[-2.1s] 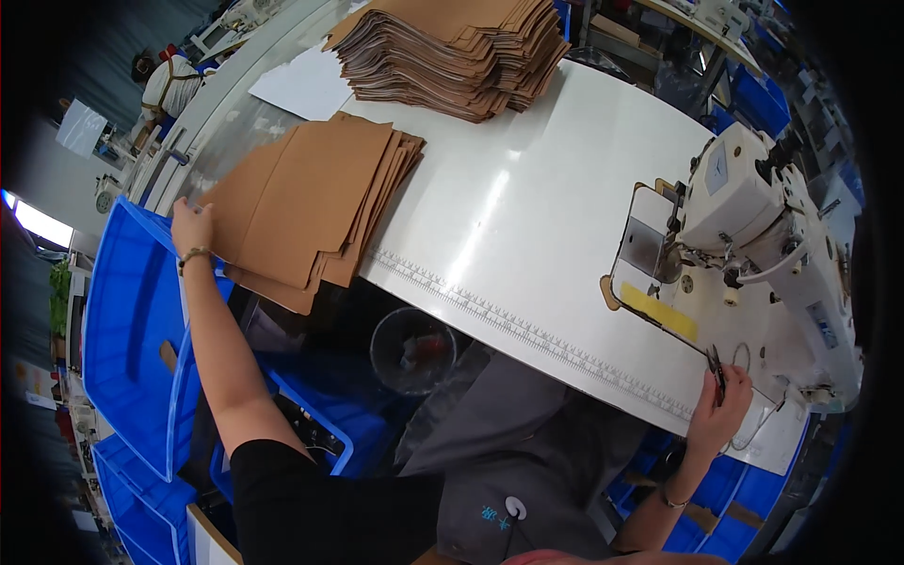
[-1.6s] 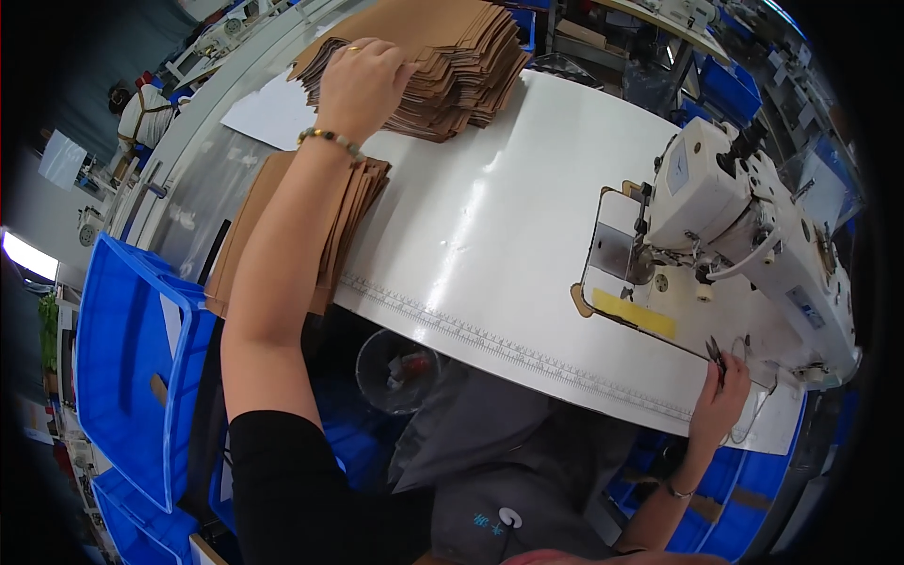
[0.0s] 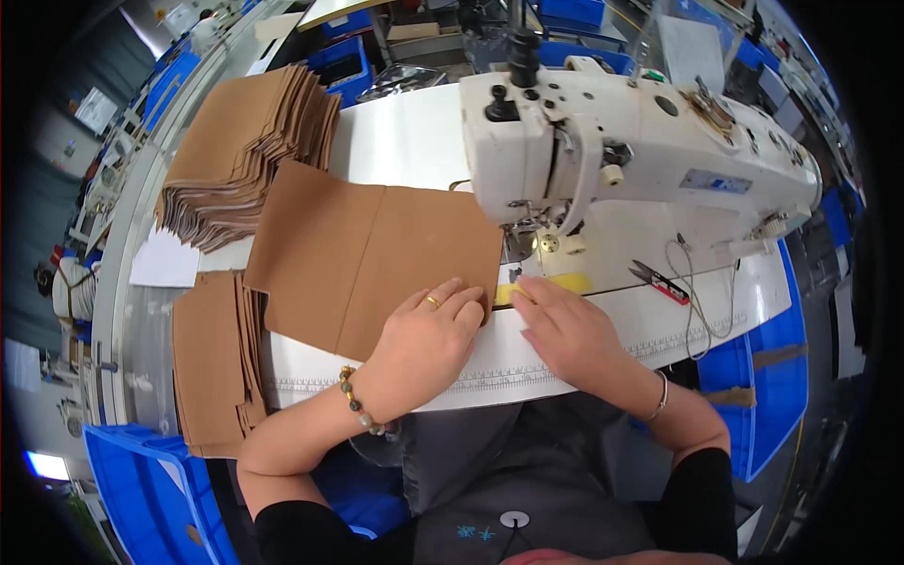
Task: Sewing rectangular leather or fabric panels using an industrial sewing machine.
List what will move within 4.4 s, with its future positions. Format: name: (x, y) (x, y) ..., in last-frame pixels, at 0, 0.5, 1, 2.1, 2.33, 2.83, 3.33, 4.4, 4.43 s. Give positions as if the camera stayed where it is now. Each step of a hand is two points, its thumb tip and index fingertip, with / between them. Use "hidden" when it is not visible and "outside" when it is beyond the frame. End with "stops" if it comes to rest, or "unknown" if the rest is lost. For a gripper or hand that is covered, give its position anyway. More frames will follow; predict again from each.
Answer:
brown leather panel: (370, 261) (456, 274) (510, 271) (511, 276) (512, 277) (517, 265) (523, 260) stops
left hand: (469, 327)/(468, 318) (457, 336)/(458, 285) (526, 324)/(520, 268) (494, 279)/(497, 256) (497, 269)/(501, 252) (492, 261)/(499, 249) (492, 261)/(502, 244) (486, 263)/(492, 255) (481, 261)/(488, 254)
right hand: (534, 328)/(528, 291) (595, 281)/(585, 265) (573, 255)/(570, 242) (529, 246)/(534, 245) (526, 263)/(529, 258) (535, 252)/(540, 250) (532, 259)/(533, 250) (530, 280)/(531, 264) (530, 279)/(530, 260)

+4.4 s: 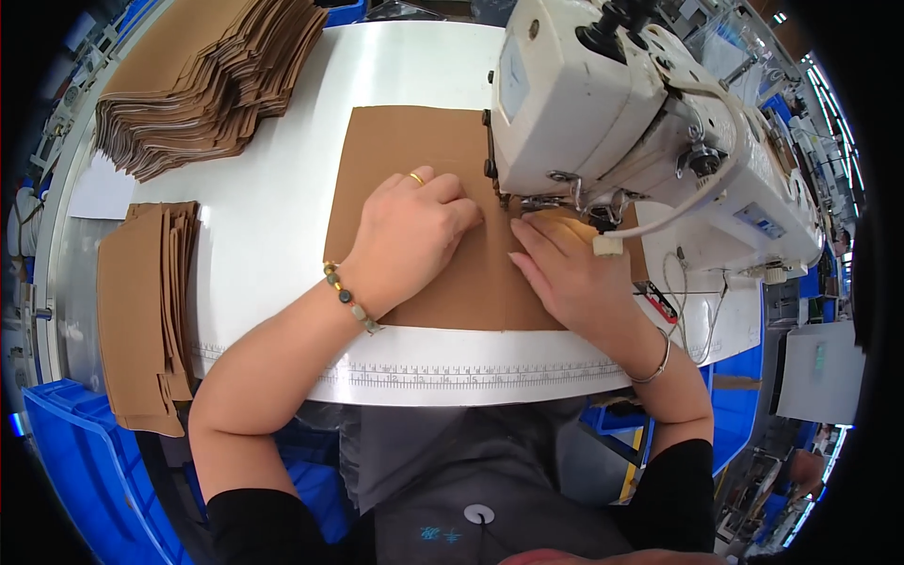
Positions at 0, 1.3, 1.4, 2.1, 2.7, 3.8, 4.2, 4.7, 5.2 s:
brown leather panel: (496, 226) (480, 205) (479, 207) (489, 217) (498, 226) (488, 220) (487, 218) (497, 215) (440, 285)
left hand: (461, 226)/(471, 219) (513, 294)/(500, 216) (513, 295)/(501, 216) unknown
right hand: (516, 259)/(521, 237) (830, 244)/(826, 239) (829, 250)/(825, 244) (823, 260)/(820, 255) (599, 268)/(587, 243) (522, 260)/(505, 230) (524, 259)/(509, 231) (563, 228)/(540, 226) (660, 306)/(668, 286)

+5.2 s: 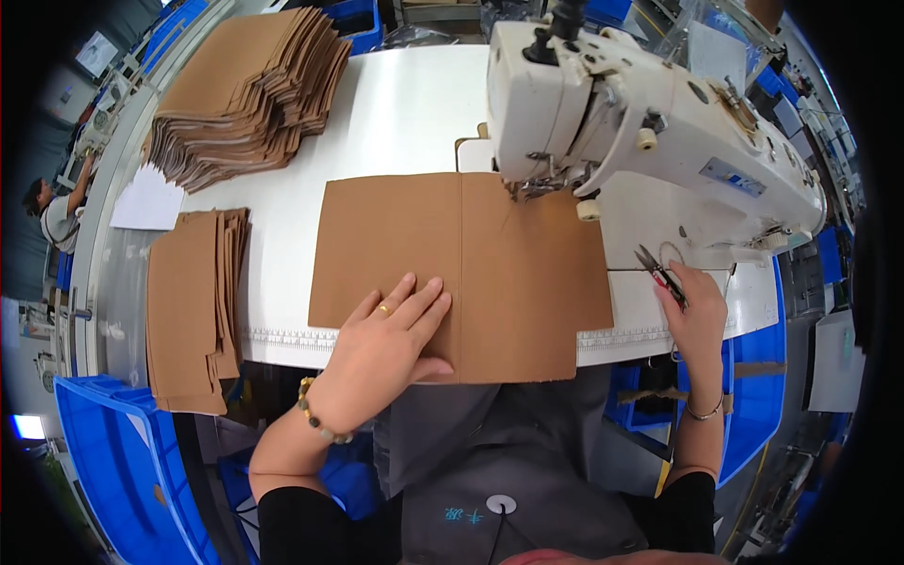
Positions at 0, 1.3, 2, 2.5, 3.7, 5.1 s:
brown leather panel: (460, 275) (183, 307) stops
brown leather panel: (226, 64) (226, 64) (226, 64) (226, 64) (226, 64) (171, 25)
red-handled thread snips: (664, 278) (518, 300) (666, 267) (658, 265) (684, 259) (690, 254)
left hand: (446, 362)/(441, 293) (418, 350)/(408, 346) (347, 385)/(338, 385) (353, 382)/(377, 380) (124, 330)/(107, 325) (188, 63)/(187, 62)
right hand: (665, 284)/(671, 263) (528, 310)/(542, 304) (665, 278)/(668, 273) (659, 276)/(661, 273) (681, 261)/(688, 253) (690, 267)/(699, 252)

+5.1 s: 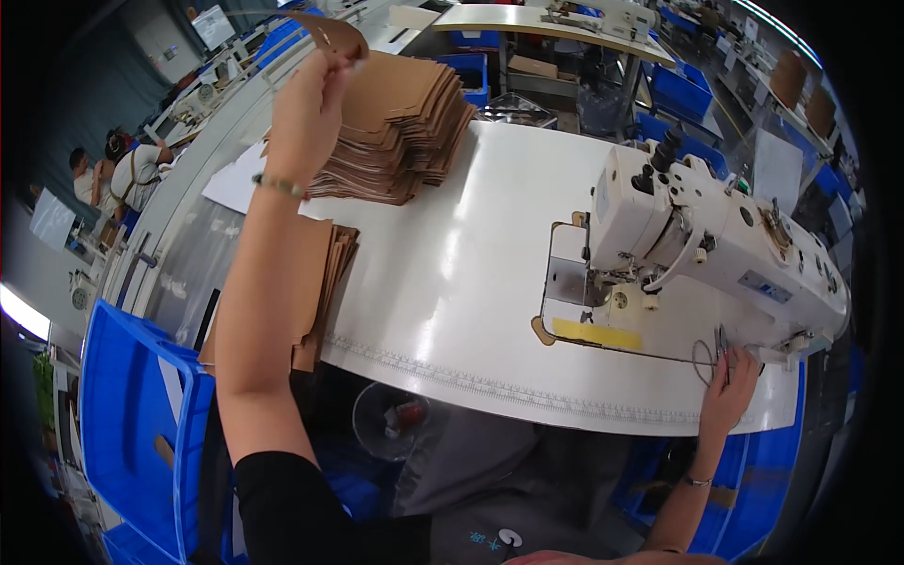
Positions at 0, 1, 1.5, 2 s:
brown leather panel: (331, 35) (515, 300) (569, 305) (575, 303)
left hand: (350, 81)/(348, 79) (498, 375)/(506, 322) (563, 368)/(573, 314) (567, 323)/(579, 296)
right hand: (723, 362)/(733, 350) (634, 359)/(626, 328) (669, 335)/(663, 309) (599, 304)/(604, 301)

